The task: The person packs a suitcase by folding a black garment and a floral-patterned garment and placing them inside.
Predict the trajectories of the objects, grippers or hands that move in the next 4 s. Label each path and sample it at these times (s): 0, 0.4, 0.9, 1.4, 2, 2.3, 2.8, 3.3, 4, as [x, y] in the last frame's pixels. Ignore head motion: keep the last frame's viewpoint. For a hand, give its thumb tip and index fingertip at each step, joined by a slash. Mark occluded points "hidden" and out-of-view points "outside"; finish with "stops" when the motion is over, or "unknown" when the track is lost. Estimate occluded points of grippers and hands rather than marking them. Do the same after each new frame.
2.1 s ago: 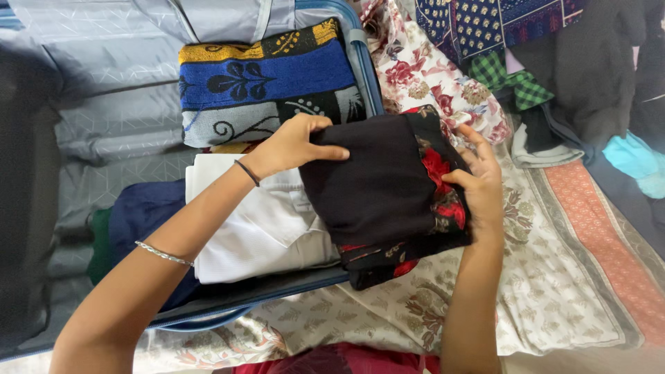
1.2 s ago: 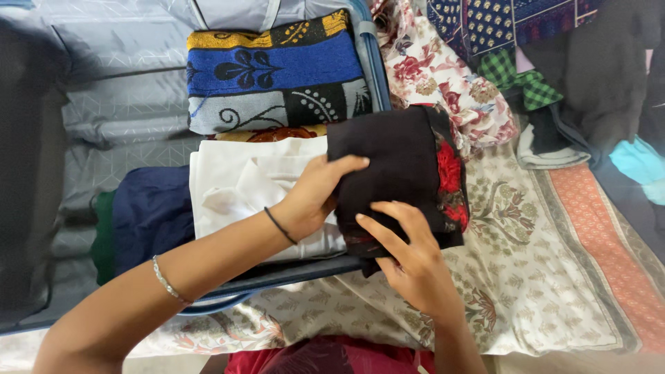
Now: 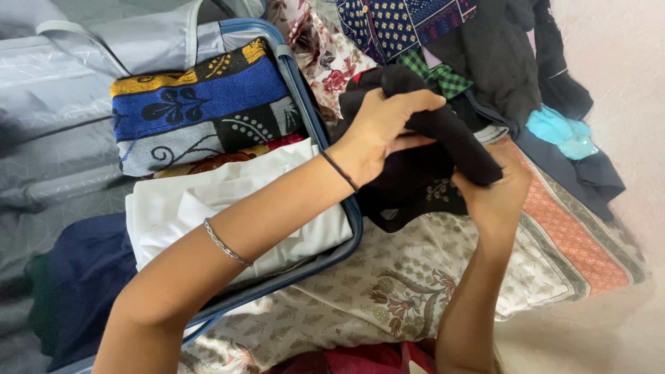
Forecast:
black garment with red floral border: [416, 151] [352, 83] [237, 188] [260, 183] [354, 155] [390, 184] [350, 201] [341, 198] [314, 189]
left hand: [437, 102]/[432, 104] [318, 71]/[317, 51] [222, 243]/[200, 198] [281, 261]/[273, 233] [311, 221]/[307, 199] [320, 191]/[333, 144] [321, 147]/[324, 137] [277, 225]/[279, 175] [289, 193]/[297, 150]
right hand: [459, 171]/[483, 137] [413, 123]/[426, 104] [279, 255]/[269, 212] [304, 188]/[293, 167] [450, 143]/[445, 133] [513, 134]/[528, 140] [423, 147]/[432, 147] [336, 255]/[331, 162] [341, 175]/[350, 129]

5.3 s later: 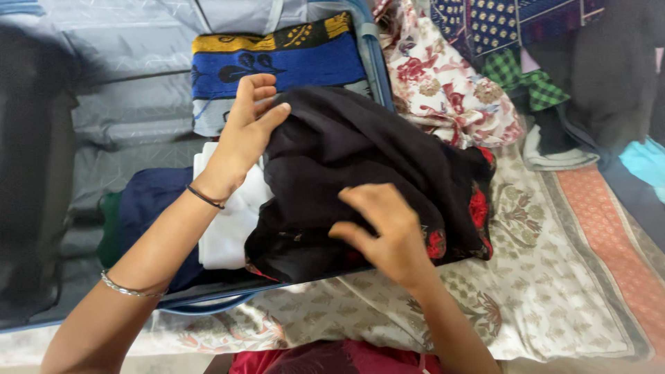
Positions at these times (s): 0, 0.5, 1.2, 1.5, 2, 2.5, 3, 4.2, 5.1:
black garment with red floral border: [362, 182] [360, 182] [374, 195] [374, 189] [377, 194] [366, 185] [360, 187] [352, 188] [361, 191]
left hand: [284, 108]/[273, 81] [333, 191]/[329, 168] [334, 206]/[361, 167] [344, 153]/[343, 134] [349, 147]/[355, 116] [319, 243]/[316, 231] [307, 268]/[305, 261] [307, 235]/[303, 218] [308, 244]/[312, 234]
right hand: [342, 211]/[357, 181] [340, 244]/[347, 200] [423, 181]/[411, 161] [421, 176]/[425, 150] [390, 188]/[394, 180] [372, 234]/[373, 220] [341, 218]/[335, 185] [357, 214]/[355, 193] [365, 204]/[370, 174]

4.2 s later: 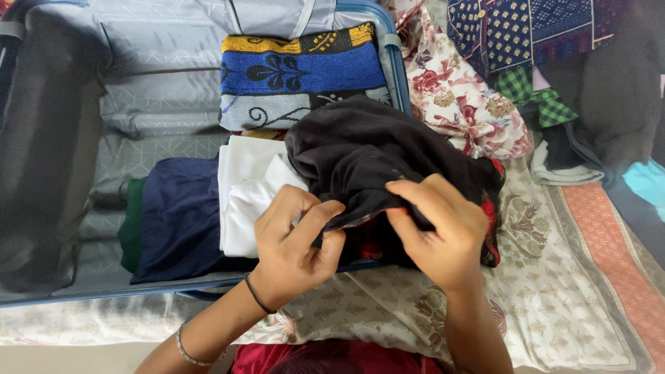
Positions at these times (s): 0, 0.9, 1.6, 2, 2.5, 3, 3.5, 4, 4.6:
black garment with red floral border: [387, 179] [392, 183] [396, 183] [387, 191] [386, 190] [383, 187] [392, 196] [393, 200] [390, 205]
left hand: [340, 221]/[340, 203] [336, 232]/[344, 221] [329, 236]/[324, 227] [323, 245]/[314, 236] [336, 256]/[338, 246] [335, 242]/[356, 215] [303, 237]/[341, 200] [320, 233]/[369, 192] [346, 124]/[349, 109]
right hand: [387, 205]/[390, 184] [394, 196]/[404, 168] [361, 246]/[376, 222] [445, 129]/[452, 128] [402, 149]/[409, 136] [391, 224]/[393, 222] [367, 238]/[351, 199] [457, 239]/[455, 188] [517, 167]/[509, 136]

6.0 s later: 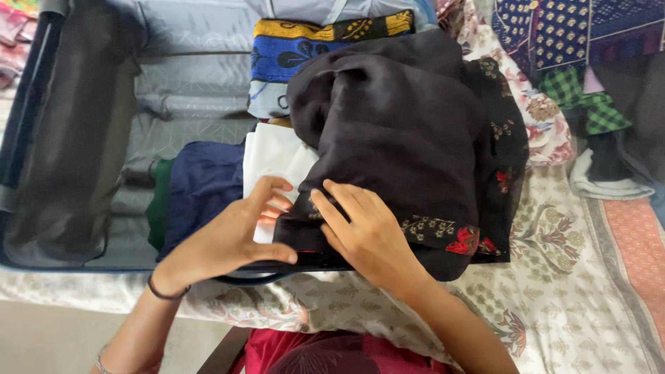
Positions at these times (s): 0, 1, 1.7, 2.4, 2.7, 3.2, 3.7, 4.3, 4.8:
black garment with red floral border: [405, 156] [401, 152] [396, 146] [389, 146] [395, 148] [403, 158] [407, 168] [435, 181] [435, 192]
left hand: [298, 248]/[293, 189] [334, 227]/[317, 217] [333, 221]/[334, 206] [357, 268]/[361, 251] [352, 220]/[346, 213] [379, 162]/[382, 115] [493, 140]/[545, 77] [631, 176]/[611, 133] [603, 182]/[609, 167]
right hand: [322, 233]/[317, 194] [327, 239]/[330, 219] [361, 194]/[372, 191] [339, 211]/[347, 194] [351, 228]/[357, 205] [404, 182]/[410, 145] [483, 174]/[496, 151] [558, 177]/[573, 182] [605, 206]/[594, 188]

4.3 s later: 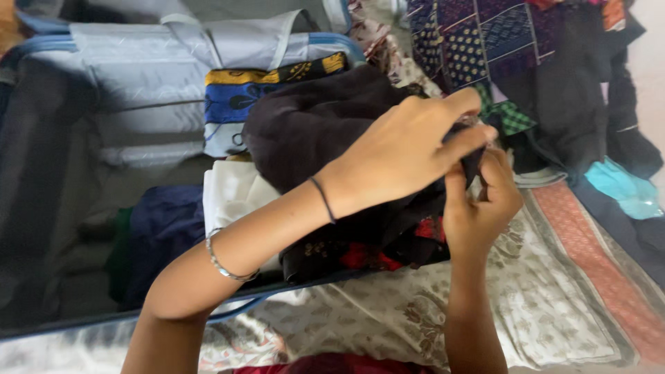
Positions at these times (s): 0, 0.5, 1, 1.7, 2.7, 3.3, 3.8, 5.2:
black garment with red floral border: [364, 171] [365, 180] [360, 175] [380, 180] [455, 192] [445, 208] [479, 199] [549, 212]
left hand: [484, 137]/[465, 110] [470, 145]/[471, 133] [470, 144]/[465, 141] [474, 179]/[485, 159] [472, 125]/[469, 117] [480, 192]/[505, 153] [456, 147]/[457, 135] [444, 172]/[450, 161]
right hand: [452, 153]/[463, 155] [486, 167]/[477, 157] [510, 169]/[481, 183] [505, 177]/[486, 175] [625, 195]/outside [554, 186]/[567, 180] [645, 197]/[654, 204] outside

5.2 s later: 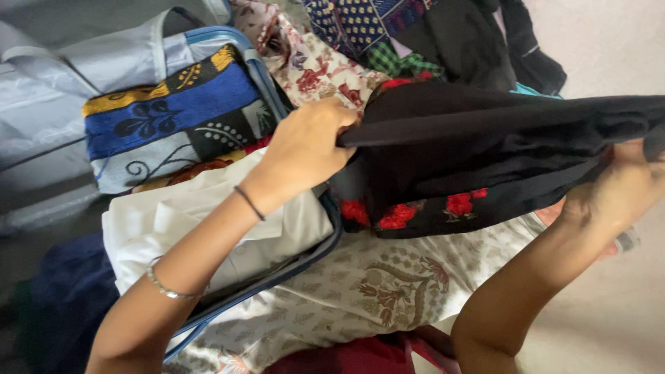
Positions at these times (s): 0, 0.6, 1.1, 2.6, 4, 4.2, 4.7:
black garment with red floral border: [457, 156] [431, 166] [436, 180] [497, 187] [482, 130] [504, 114] [490, 6]
left hand: [348, 144]/[351, 131] [359, 150]/[393, 133] [394, 194]/[466, 148] [471, 193]/[469, 176] [370, 88]/[387, 72] [381, 49]/[391, 35] outside
right hand: [623, 117]/[635, 111] [514, 115]/[566, 91] [477, 132]/[495, 127] [596, 154]/[612, 134] outside outside outside

